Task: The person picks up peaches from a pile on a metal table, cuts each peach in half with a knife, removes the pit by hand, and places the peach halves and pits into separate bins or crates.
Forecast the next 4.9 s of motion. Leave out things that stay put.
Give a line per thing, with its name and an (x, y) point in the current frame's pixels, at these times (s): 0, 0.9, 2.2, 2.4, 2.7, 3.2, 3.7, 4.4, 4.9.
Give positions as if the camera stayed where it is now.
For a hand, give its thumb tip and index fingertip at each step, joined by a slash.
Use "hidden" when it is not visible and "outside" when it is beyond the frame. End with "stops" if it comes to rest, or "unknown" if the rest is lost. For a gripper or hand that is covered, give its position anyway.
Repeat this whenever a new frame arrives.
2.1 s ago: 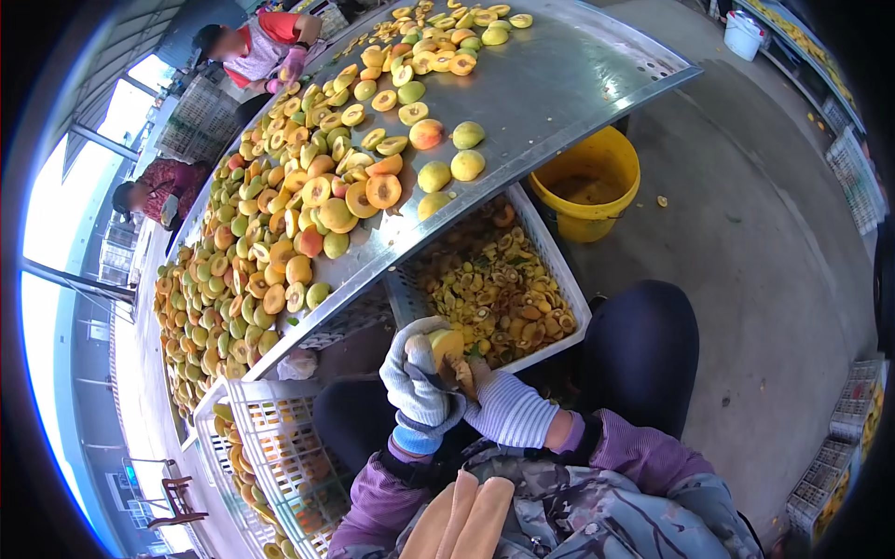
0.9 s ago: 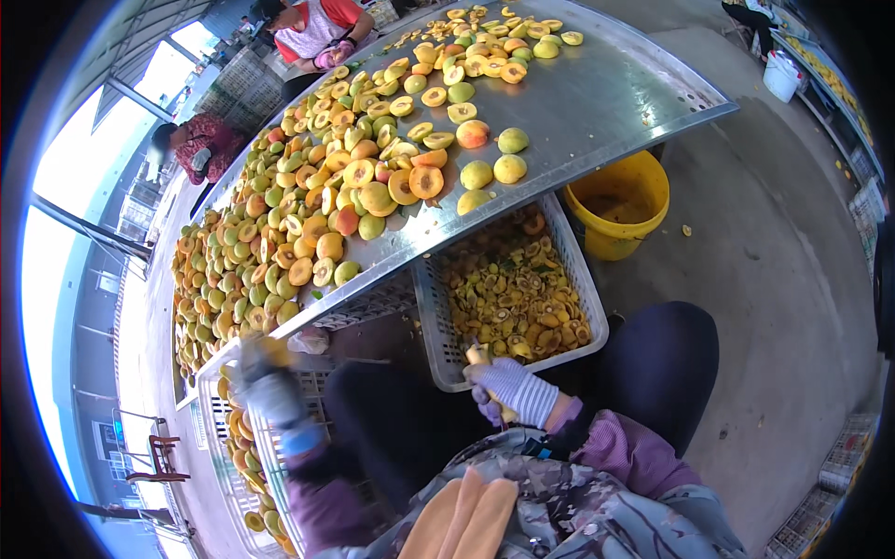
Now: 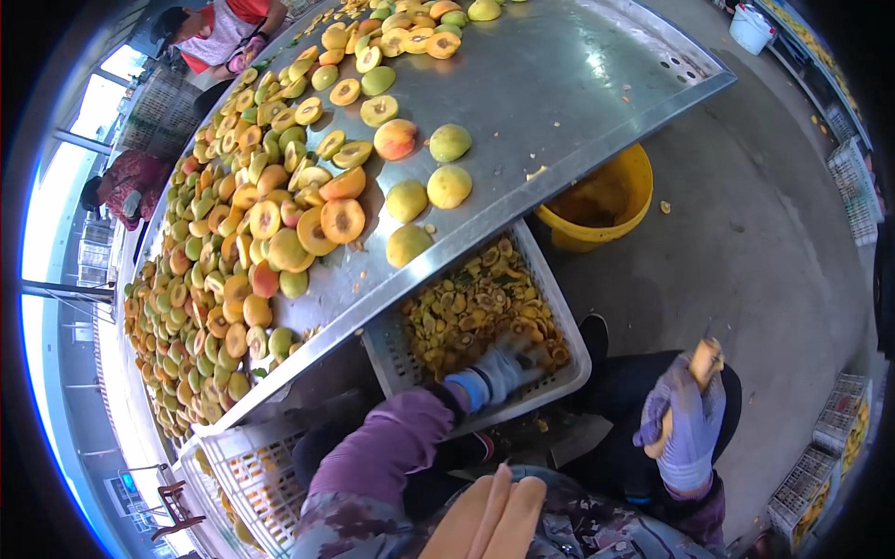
wooden-handled pitting knife: (702, 366) (659, 338) (572, 380) (540, 391) (452, 421) (441, 429) (445, 456) (475, 414) (484, 397)
yellow peach half: (449, 186) (449, 186) (335, 277) (306, 285) (362, 389) (405, 450) (410, 480) hidden hidden
yellow-green peach half: (408, 245) (408, 245) (408, 245) (408, 245) (408, 245) (408, 245) (408, 245) (408, 245) (298, 334)
left hand: (516, 377)/(543, 366) (450, 226)/(478, 185) (358, 291)/(343, 275) (299, 282)/(310, 259) (309, 378)/(368, 341) (364, 438)/(418, 396) (386, 463)/(430, 435) (200, 505)/(198, 496) (296, 331)/(285, 313)
right hand: (676, 369)/(672, 369) (635, 343)/(637, 341) (545, 394)/(552, 383) (523, 406)/(533, 384) (448, 438)/(465, 417) (454, 447)/(463, 424) (437, 477)/(447, 450) (458, 420)/(461, 428) (469, 408)/(473, 417)

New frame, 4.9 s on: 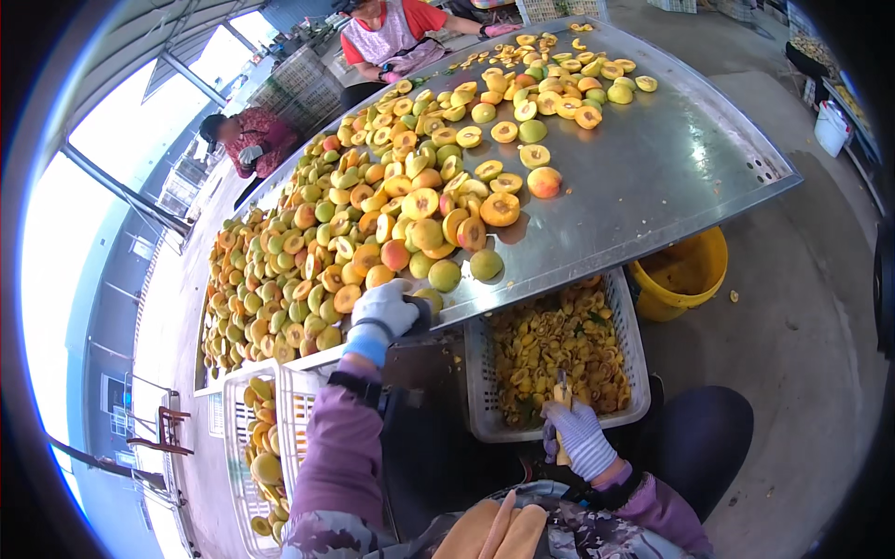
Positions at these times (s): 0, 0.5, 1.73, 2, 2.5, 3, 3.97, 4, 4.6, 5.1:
wooden-handled pitting knife: (562, 400) (558, 401) (536, 435) (530, 436) (492, 429) (552, 403) (554, 401) (551, 401) (530, 418) (534, 450)
yellow-green peach half: (427, 302) (430, 292) (541, 407) (537, 407) (468, 375) hidden hidden hidden hidden hidden
yellow-green peach half: (445, 275) (445, 275) (445, 275) (445, 275) (445, 275) (445, 275) (442, 309) (454, 320) (520, 399) (539, 408)
left hand: (416, 304)/(408, 288) (407, 292)/(433, 283) (525, 384)/(544, 387) (539, 396)/(545, 397) (420, 339)/(457, 340) (267, 378)/(258, 355) (427, 298)/(454, 292) (431, 307)/(463, 300) (483, 378)/(532, 375) (556, 400)/(541, 408)
right hand: (548, 405)/(547, 416) (543, 411)/(554, 405) (517, 450)/(522, 430) (513, 461)/(511, 453) (482, 454)/(494, 469) (535, 407)/(534, 419) (541, 417)/(558, 403) (538, 419)/(557, 402) (528, 436)/(545, 415) (516, 461)/(527, 439)

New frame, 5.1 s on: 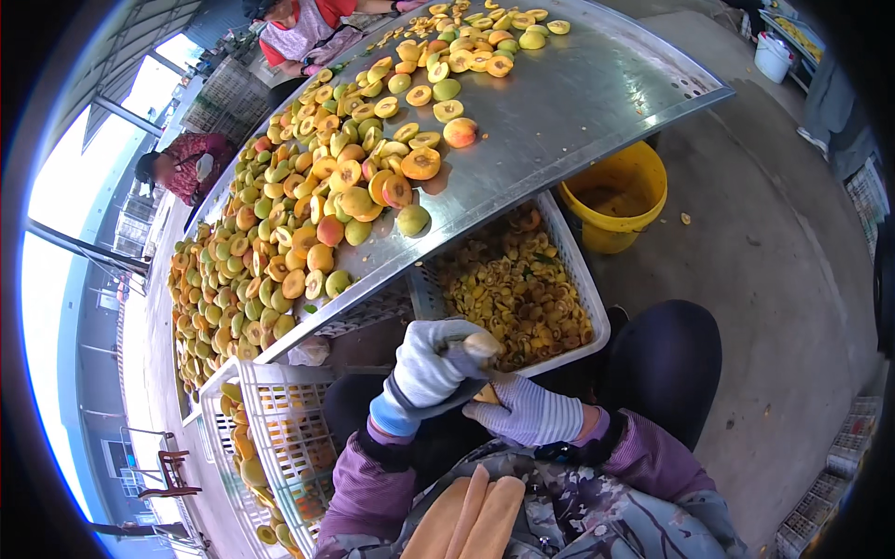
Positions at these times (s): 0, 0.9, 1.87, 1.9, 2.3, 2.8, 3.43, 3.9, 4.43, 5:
wooden-handled pitting knife: (484, 391) (514, 340) (485, 348) (485, 350) (479, 364) (517, 328) (486, 359) (478, 374) (487, 387) (479, 392)
green peach half: (413, 219) (413, 219) (461, 327) (461, 330) (462, 348) (461, 333) (463, 344) (462, 354) (477, 349) (484, 367)
left hand: (487, 331)/(481, 347) (268, 317)/(257, 291) (427, 315)/(464, 294) (429, 321)/(466, 297) (421, 326)/(467, 321) (424, 324)/(468, 311) (432, 328)/(453, 305) (426, 324)/(458, 311) (480, 326)/(485, 336) (479, 333)/(497, 349)
right hand: (466, 405)/(475, 383) (498, 348)/(504, 357) (481, 365)/(500, 342) (482, 368)/(500, 343) (479, 384)/(494, 358) (499, 344)/(513, 331) (486, 375)/(503, 351) (467, 397)/(464, 384) (465, 400)/(467, 400) (463, 415)/(474, 425)

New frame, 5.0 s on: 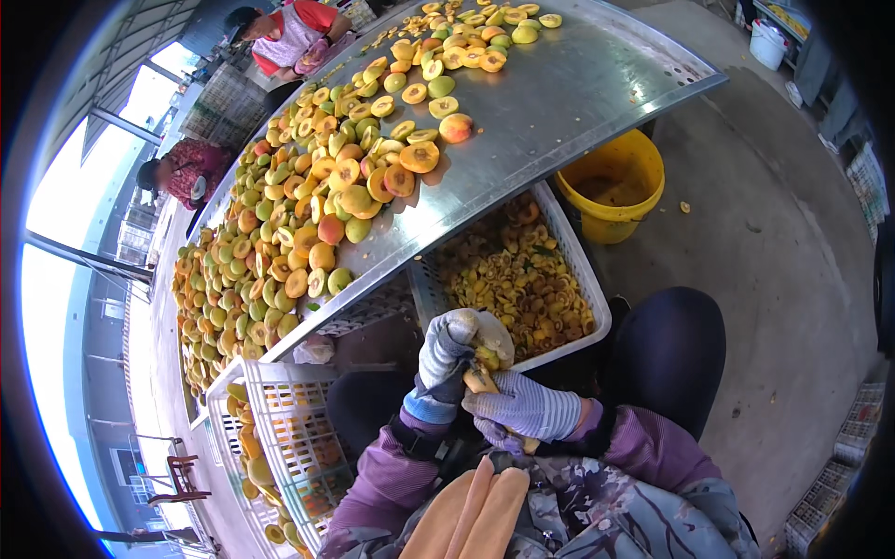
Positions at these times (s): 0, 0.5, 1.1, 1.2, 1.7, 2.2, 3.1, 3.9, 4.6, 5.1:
wooden-handled pitting knife: (481, 382) (515, 363) (523, 334) (523, 327) (481, 342) (483, 358) (486, 363) (486, 380) (516, 336) (507, 340)
green peach half: (485, 356) (294, 372) hidden hidden hidden hidden hidden hidden hidden hidden
green peach half: (340, 281) (340, 281) (337, 277) (335, 278) (416, 297) (457, 337) (467, 338) (479, 346) hidden hidden
left hand: (480, 323)/(499, 339) (267, 365)/(272, 358) (340, 284)/(326, 285) (344, 283)/(329, 284) (400, 313)/(419, 278) (421, 321)/(465, 315) (417, 320)/(464, 314) (434, 307)/(488, 331) (240, 372)/(215, 356) (330, 288)/(314, 278)
right hand: (466, 405)/(477, 415) (492, 342)/(495, 353) (509, 334)/(510, 347) (507, 333)/(510, 343) (473, 359)/(490, 340) (476, 376)/(495, 349) (481, 380)/(493, 355) (474, 404)/(489, 415) (502, 339)/(504, 348) (493, 351)/(498, 354)

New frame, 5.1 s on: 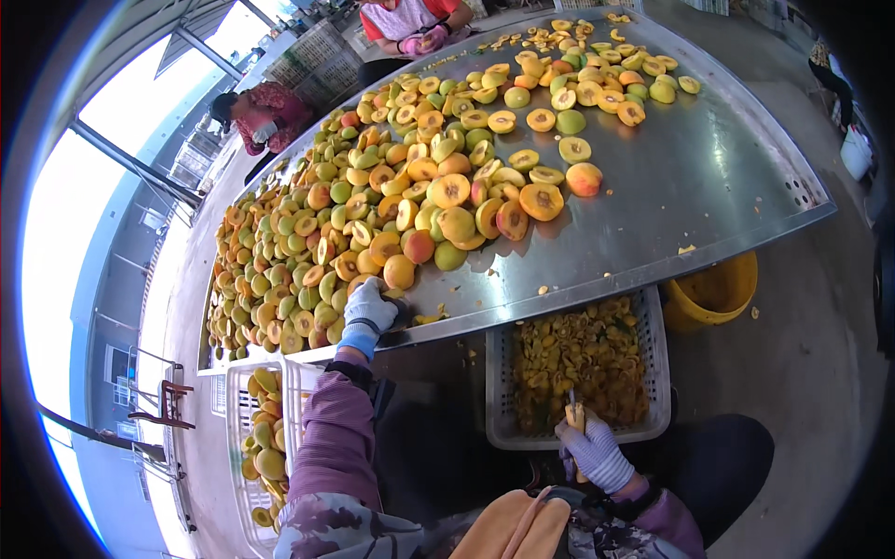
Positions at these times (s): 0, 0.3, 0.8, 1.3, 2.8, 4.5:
wooden-handled pitting knife: (575, 421) (546, 429) (539, 439) (536, 445) hidden (560, 436)
pale yellow peach half: (390, 296) (453, 351) (520, 428) (523, 437) (555, 432) hidden
left hand: (398, 301)/(382, 285) (414, 329)/(457, 320) (490, 405)/(535, 398) (488, 409)/(540, 412) (562, 429)/(558, 419) (227, 404)/(227, 391)
right hand: (559, 429)/(561, 430) (533, 443)/(552, 427) (531, 455)/(551, 435) (527, 462)/(545, 438) (515, 471)/(515, 450) (552, 428)/(549, 439)

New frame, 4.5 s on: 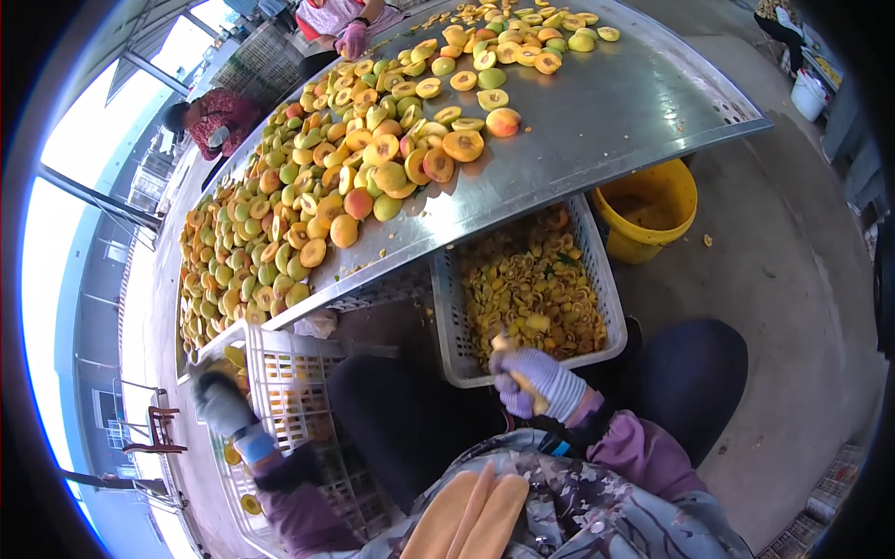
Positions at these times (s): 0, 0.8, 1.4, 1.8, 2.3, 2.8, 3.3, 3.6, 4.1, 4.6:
wooden-handled pitting knife: (509, 358) (527, 343) (482, 356) (489, 366) (495, 369) (485, 395) (536, 364) (535, 350) (537, 333) (499, 351)
orange peach half: (344, 231) (337, 234) (435, 326) (465, 352) (484, 344) (489, 359) (294, 363) (215, 418) hidden hidden
red-blushed orange peach half: hidden hidden (361, 214) (361, 214) (361, 214) (361, 214) (361, 214) (361, 214) (365, 223) (448, 302)
left hand: (195, 378)/(194, 366) (353, 236)/(332, 224) (386, 303)/(441, 291) (422, 327)/(468, 312) (453, 327)/(481, 311) (455, 327)/(499, 333) (264, 359)/(272, 342) (248, 299)/(225, 282) (364, 238)/(358, 223) (437, 298)/(451, 286)
right hand: (499, 350)/(498, 362) (512, 355)/(521, 354) (477, 372)/(497, 353) (489, 385)/(507, 360) (479, 395)/(482, 387) (470, 414)/(476, 419) (516, 339)/(515, 353) (522, 352)/(522, 361) (521, 342)/(527, 348) (487, 367)/(504, 346)

